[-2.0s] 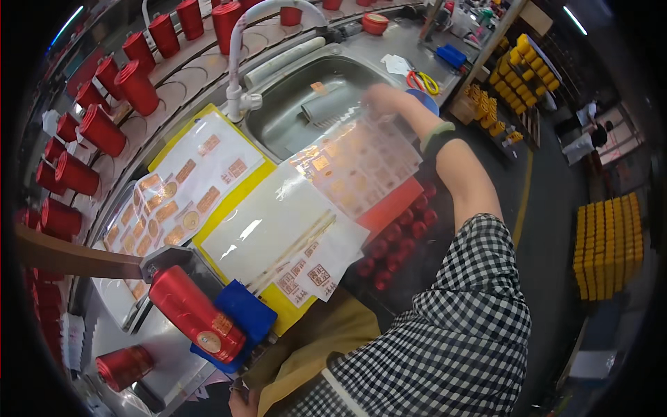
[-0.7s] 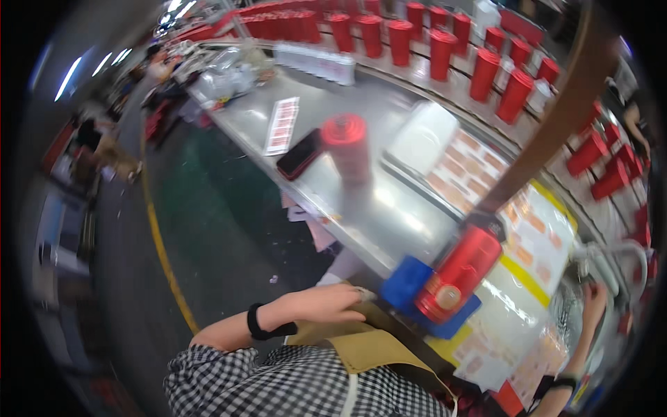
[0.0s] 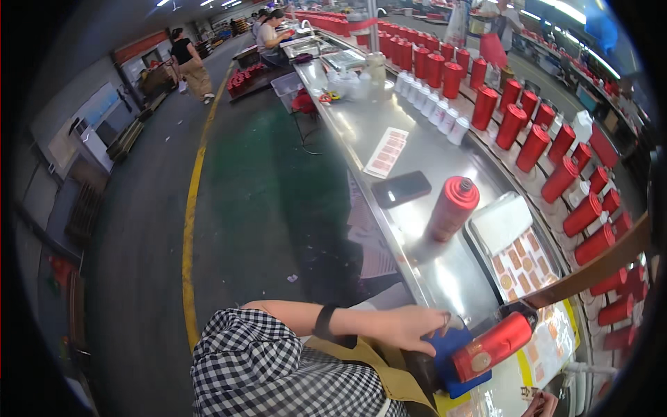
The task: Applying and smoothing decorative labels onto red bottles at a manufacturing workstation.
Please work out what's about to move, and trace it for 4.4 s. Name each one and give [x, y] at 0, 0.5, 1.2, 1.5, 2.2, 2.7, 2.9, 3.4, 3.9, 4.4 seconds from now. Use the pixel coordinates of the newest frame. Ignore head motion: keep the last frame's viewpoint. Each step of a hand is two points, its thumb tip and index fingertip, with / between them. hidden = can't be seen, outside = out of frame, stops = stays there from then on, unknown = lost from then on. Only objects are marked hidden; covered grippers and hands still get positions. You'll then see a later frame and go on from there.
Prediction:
red bottle with round gold emblem: [493, 346] [493, 346] [493, 346] [494, 347] [493, 343] [495, 345] [496, 349] [503, 339] stops
gold character decal: [528, 394] [525, 388] [530, 387] [538, 380] [539, 374] [536, 376] [531, 385] [542, 352] [511, 337] [506, 338]
dark rubber squeegee: hidden hidden hidden hidden hidden hidden hidden [551, 378] [539, 364] [527, 350]
left hand: [436, 345]/[446, 323] [425, 276]/[428, 256] [446, 368]/[479, 332] [464, 374]/[489, 342] [469, 374]/[502, 327] [475, 373]/[502, 337] [470, 376]/[502, 337] [460, 363]/[498, 312] [491, 349]/[502, 305] [497, 347]/[508, 312]
right hand: [543, 392]/[543, 391] [538, 385]/[541, 384] [542, 387]/[545, 386] [550, 382]/[552, 381] [553, 377]/[557, 374] [548, 386]/[549, 385] [542, 392]/[545, 392] [549, 357]/[556, 346] [522, 336]/[528, 328] [522, 333]/[529, 326]

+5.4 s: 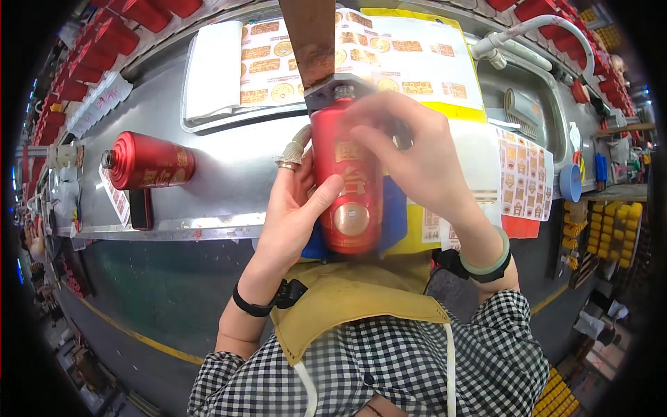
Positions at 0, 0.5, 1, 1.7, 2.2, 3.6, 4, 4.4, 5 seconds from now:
dark rubber squeegee: [402, 138] [401, 138] [402, 136] [407, 172] [413, 159] [400, 125] [398, 125] [402, 124] [409, 150]
left hand: [341, 178]/[314, 129] [339, 178]/[314, 131] [339, 180]/[316, 132] [337, 176]/[315, 129] [334, 159]/[315, 120] [355, 156]/[321, 109] [345, 149]/[319, 109] [344, 149]/[319, 109] [339, 145]/[320, 111]
right hand: [359, 131]/[355, 116] [359, 131]/[355, 115] [359, 130]/[355, 115] [368, 173]/[380, 127] [363, 157]/[379, 118] [348, 123]/[360, 114] [345, 129]/[359, 115] [352, 123]/[359, 110] [360, 146]/[372, 113]

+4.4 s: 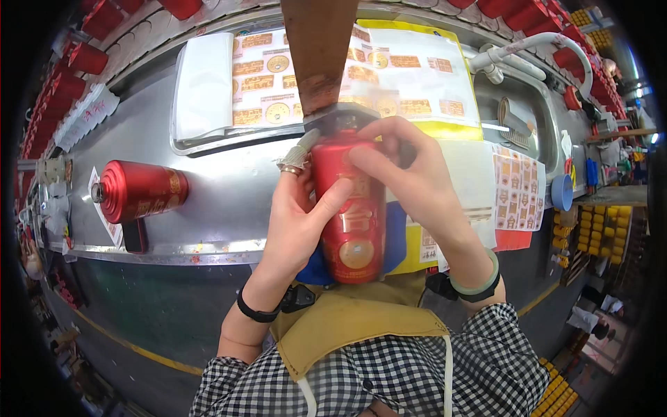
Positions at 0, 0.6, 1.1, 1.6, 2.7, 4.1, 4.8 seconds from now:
red bottle with round gold emblem: [350, 206] [350, 206] [350, 207] [349, 208] [354, 208] [368, 201] [356, 205]
gold character decal: [355, 198] [355, 197] [356, 199] [354, 198] [338, 185] [339, 173] [330, 161]
dark rubber squeegee: [404, 155] [411, 181] [409, 182] hidden [397, 201] [407, 181] [362, 200]
left hand: [346, 182]/[318, 135] [341, 178]/[319, 137] [341, 179]/[319, 137] [353, 190]/[317, 139] [331, 199]/[325, 167] [368, 202]/[335, 156] [371, 259]/[339, 187]
right hand: [354, 155]/[361, 139] [362, 178]/[372, 140] [359, 183]/[373, 140] [384, 153]/[363, 136] [363, 215]/[377, 159] [371, 184]/[380, 152] [381, 232]/[369, 228]

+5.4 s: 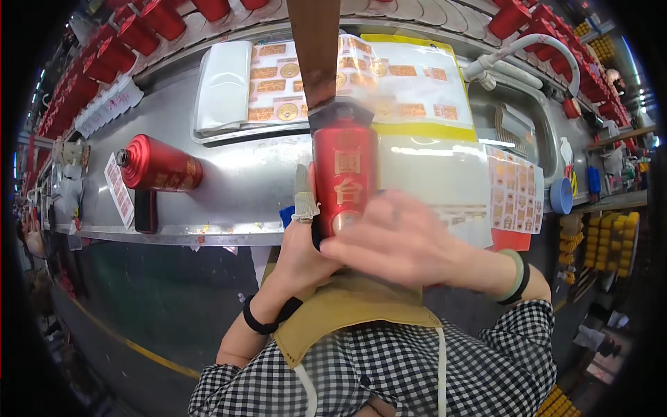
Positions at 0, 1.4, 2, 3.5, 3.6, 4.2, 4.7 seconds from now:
red bottle with round gold emblem: [346, 179] [335, 189] [335, 189] [346, 190] [346, 190] [346, 188] [352, 193]
gold character decal: [347, 173] [328, 173] [328, 173] [340, 156] stops
dark rubber squeegee: hidden [376, 106] hidden [413, 210] [416, 229] [395, 238] [401, 242]
left hand: [359, 250]/[320, 170] [308, 406]/[272, 273] [229, 193]/[241, 106] [343, 243]/[311, 183] [337, 242]/[310, 185] [334, 243]/[312, 188] [343, 247]/[313, 181]
right hand: [362, 243]/[345, 232] [382, 114]/[369, 95] [330, 214]/[309, 204] [416, 204]/[418, 181] [390, 229]/[397, 208] [362, 244]/[372, 228] [390, 239]/[397, 223]

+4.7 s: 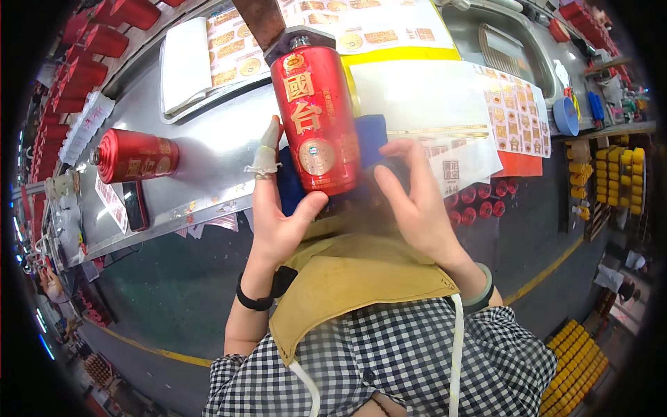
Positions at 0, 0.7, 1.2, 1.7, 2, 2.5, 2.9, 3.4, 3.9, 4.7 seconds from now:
gold character decal: [301, 95] [300, 96] [301, 96] [299, 96] [299, 97] [299, 96] [300, 96] [302, 95] [302, 94] [324, 89]
dark rubber squeegee: [394, 173] [383, 181] [383, 182] [382, 181] [382, 182] [400, 180] [392, 180] [385, 185] [366, 191] [390, 185]
left hand: [327, 189]/[281, 123] [313, 160]/[280, 109] [319, 161]/[278, 110] [341, 158]/[284, 100] [341, 164]/[281, 102] [349, 192]/[292, 115] [332, 187]/[340, 178] [321, 187]/[321, 176] [314, 190]/[316, 183] [314, 173]/[276, 127]
right hand: [379, 170]/[385, 153] [352, 179]/[375, 165] [353, 181]/[375, 168] [350, 182]/[373, 171] [351, 182]/[372, 171] [383, 168]/[386, 168] [401, 163]/[398, 156] [387, 171]/[391, 160] [371, 175]/[376, 163] [394, 164]/[393, 152]

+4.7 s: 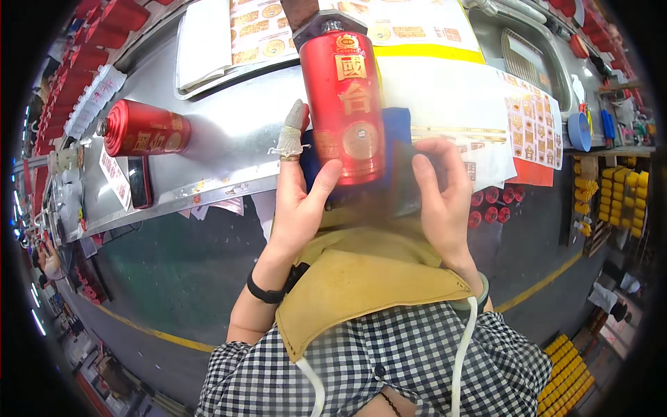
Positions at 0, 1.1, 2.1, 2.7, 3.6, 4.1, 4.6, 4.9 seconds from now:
dark rubber squeegee: [412, 179] [408, 174] [404, 176] [405, 174] [402, 171] [393, 181] [381, 188] [373, 192]
left hand: [336, 160]/[300, 110] [339, 175]/[285, 114] [340, 179]/[322, 134] [334, 175]/[331, 152] [342, 157]/[300, 105] [344, 161]/[308, 104] [312, 160]/[308, 107] [263, 174]/[304, 110]
right hand: [418, 159]/[418, 147] [418, 158]/[415, 145] [413, 161]/[411, 147] [414, 160]/[411, 148] [408, 157]/[406, 142] [402, 166]/[402, 148] [384, 180]/[390, 167] [371, 185]/[378, 173]

